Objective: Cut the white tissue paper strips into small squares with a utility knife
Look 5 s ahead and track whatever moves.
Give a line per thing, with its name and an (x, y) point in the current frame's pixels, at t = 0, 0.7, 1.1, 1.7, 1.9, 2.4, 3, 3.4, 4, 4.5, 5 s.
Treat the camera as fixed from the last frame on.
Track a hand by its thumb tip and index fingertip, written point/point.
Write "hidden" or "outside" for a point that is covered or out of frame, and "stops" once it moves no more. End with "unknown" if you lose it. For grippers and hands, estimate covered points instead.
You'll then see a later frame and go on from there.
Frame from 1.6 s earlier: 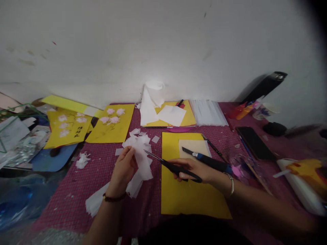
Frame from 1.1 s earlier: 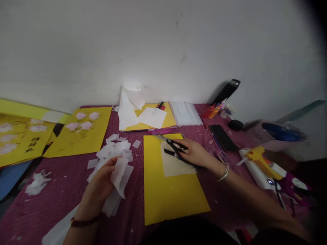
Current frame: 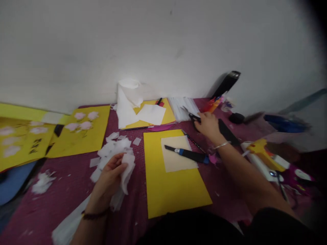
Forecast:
blue and black utility knife: (187, 154) (187, 154) (187, 154) (187, 154) (187, 154) (184, 154) (159, 161) (156, 165) (152, 153) stops
white tissue paper strip: (127, 171) (133, 172) (134, 177) (134, 177) (133, 177) (133, 174) (140, 174) (139, 174) (141, 176) (142, 174) (136, 174)
left hand: (129, 165)/(124, 155) (135, 166)/(133, 158) (140, 166)/(141, 166) (137, 169)/(139, 165) (137, 165)/(138, 163) (132, 165)/(133, 164) (141, 170)/(143, 176) (142, 170)/(145, 173) (139, 161)/(145, 169) (138, 162)/(145, 168) (138, 166)/(138, 168)
right hand: (195, 122)/(197, 117) (137, 163)/(139, 162) (140, 163)/(138, 164) (141, 164)/(138, 165) (143, 162)/(138, 161) (188, 159)/(183, 150) (148, 162)/(150, 159) (144, 165)/(147, 162) (148, 160)/(151, 158) (149, 161)/(151, 158) (149, 162)/(150, 153)

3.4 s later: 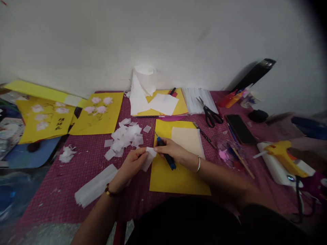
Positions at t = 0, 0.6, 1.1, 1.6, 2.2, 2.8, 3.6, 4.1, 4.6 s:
blue and black utility knife: (165, 151) (162, 139) (163, 140) (162, 139) (168, 147) (169, 147) (170, 147) (171, 147) (169, 149)
white tissue paper strip: (149, 158) (150, 159) (151, 158) (146, 157) (139, 157) (140, 157) (143, 156) (142, 155) (145, 158)
left hand: (151, 154)/(154, 157) (150, 146)/(154, 154) (148, 146)/(154, 153) (147, 150)/(147, 152) (140, 149)/(143, 152) (141, 149)/(145, 152) (142, 152)/(145, 154) (142, 150)/(144, 153) (145, 152)/(146, 153)
right hand: (154, 150)/(156, 148) (158, 146)/(160, 144) (158, 147)/(161, 145) (158, 148)/(160, 140) (169, 153)/(170, 148) (170, 152)/(171, 148) (171, 153)/(171, 148) (171, 152)/(172, 147) (168, 154)/(169, 150)

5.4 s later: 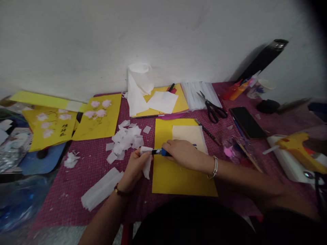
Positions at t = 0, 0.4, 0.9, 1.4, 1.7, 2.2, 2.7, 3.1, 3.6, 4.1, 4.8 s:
blue and black utility knife: (168, 152) (169, 151) (170, 152) (170, 151) (170, 153) (172, 154) (171, 153) (177, 146) (178, 144) (182, 141) (182, 141)
white tissue paper strip: (147, 161) (148, 162) (148, 163) (149, 163) (149, 166) (148, 167) (150, 168) (143, 157) (128, 154) (141, 152) (136, 153)
left hand: (153, 152)/(151, 154) (154, 154)/(153, 158) (154, 155)/(154, 153) (154, 155)/(152, 142) (156, 158)/(151, 140) (154, 159)/(152, 141) (156, 162)/(152, 141) (145, 156)/(142, 138) (130, 145)/(127, 136) (143, 151)/(140, 139) (138, 148)/(133, 136)
right hand: (166, 156)/(166, 151) (167, 156)/(168, 151) (168, 158)/(169, 153) (169, 156)/(170, 150) (168, 159)/(169, 154) (173, 158)/(173, 154) (171, 158)/(172, 154) (177, 150)/(177, 147) (177, 148)/(176, 143) (158, 149)/(150, 141) (136, 146)/(137, 146)

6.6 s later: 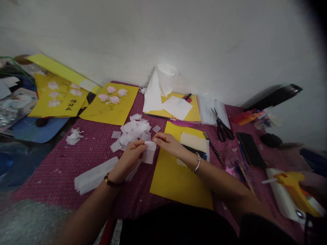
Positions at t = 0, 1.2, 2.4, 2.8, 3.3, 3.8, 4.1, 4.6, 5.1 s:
blue and black utility knife: (189, 149) (184, 147) (186, 148) (186, 148) (186, 148) (186, 148) (186, 148) (184, 146) (177, 151)
white tissue paper strip: (149, 152) (147, 146) (154, 163) (153, 165) (153, 165) (154, 162) (158, 156) (146, 146) (147, 148)
left hand: (150, 147)/(151, 148) (148, 144)/(150, 147) (156, 160)/(160, 166) (156, 161)/(157, 168) (157, 160)/(158, 170) (160, 155)/(156, 164) (158, 154)/(153, 162) (150, 141)/(147, 147) (151, 143)/(150, 145)
right hand: (152, 140)/(155, 144) (181, 147)/(180, 142) (159, 154)/(161, 159) (156, 161)/(160, 165) (155, 162)/(159, 165) (157, 158)/(158, 162) (155, 153)/(157, 158) (188, 153)/(183, 145) (185, 157)/(178, 149)

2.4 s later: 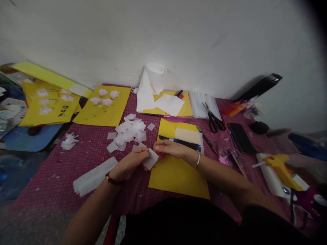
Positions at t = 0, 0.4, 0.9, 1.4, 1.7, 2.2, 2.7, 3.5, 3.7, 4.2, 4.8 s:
blue and black utility knife: (180, 142) (180, 142) (180, 142) (180, 142) (180, 142) (179, 141) (172, 145) (172, 145) (173, 145) (172, 145) (171, 147)
white tissue paper strip: (150, 159) (149, 160) (149, 160) (150, 158) (154, 152) (142, 143) (143, 145) (143, 144) (143, 144) (147, 148) (148, 150)
left hand: (152, 155)/(156, 161) (152, 156)/(154, 163) (153, 156)/(155, 165) (155, 151)/(152, 160) (153, 150)/(150, 158) (144, 138)/(143, 144) (146, 140)/(145, 143) (147, 142)/(147, 141) (147, 141)/(145, 142) (151, 146)/(150, 143) (153, 151)/(153, 149)
right hand: (153, 149)/(157, 154) (151, 156)/(156, 160) (151, 158)/(155, 160) (153, 154)/(154, 158) (151, 149)/(153, 154) (183, 147)/(178, 139) (180, 150)/(172, 143) (180, 150)/(173, 143) (181, 151)/(174, 143) (179, 151)/(173, 143) (178, 153)/(172, 145)

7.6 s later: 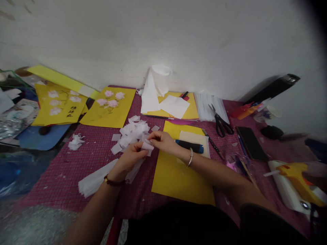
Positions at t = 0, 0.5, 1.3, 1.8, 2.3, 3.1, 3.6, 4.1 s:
blue and black utility knife: (184, 144) (184, 144) (184, 144) (184, 144) (182, 142) (170, 147) stops
white tissue paper strip: (147, 147) (146, 144) (152, 145) (152, 145) (146, 142) (142, 138) (142, 139) (145, 140)
left hand: (150, 153)/(150, 151) (151, 150)/(150, 150) (141, 136)/(144, 134) (151, 143)/(153, 146) (148, 144)/(145, 141) (144, 139)/(140, 142) (144, 141)/(141, 141) (149, 143)/(145, 142)
right hand: (151, 140)/(148, 140) (149, 147)/(145, 142) (153, 141)/(156, 143) (153, 141)/(157, 142) (167, 143)/(163, 138) (181, 155)/(174, 146) stops

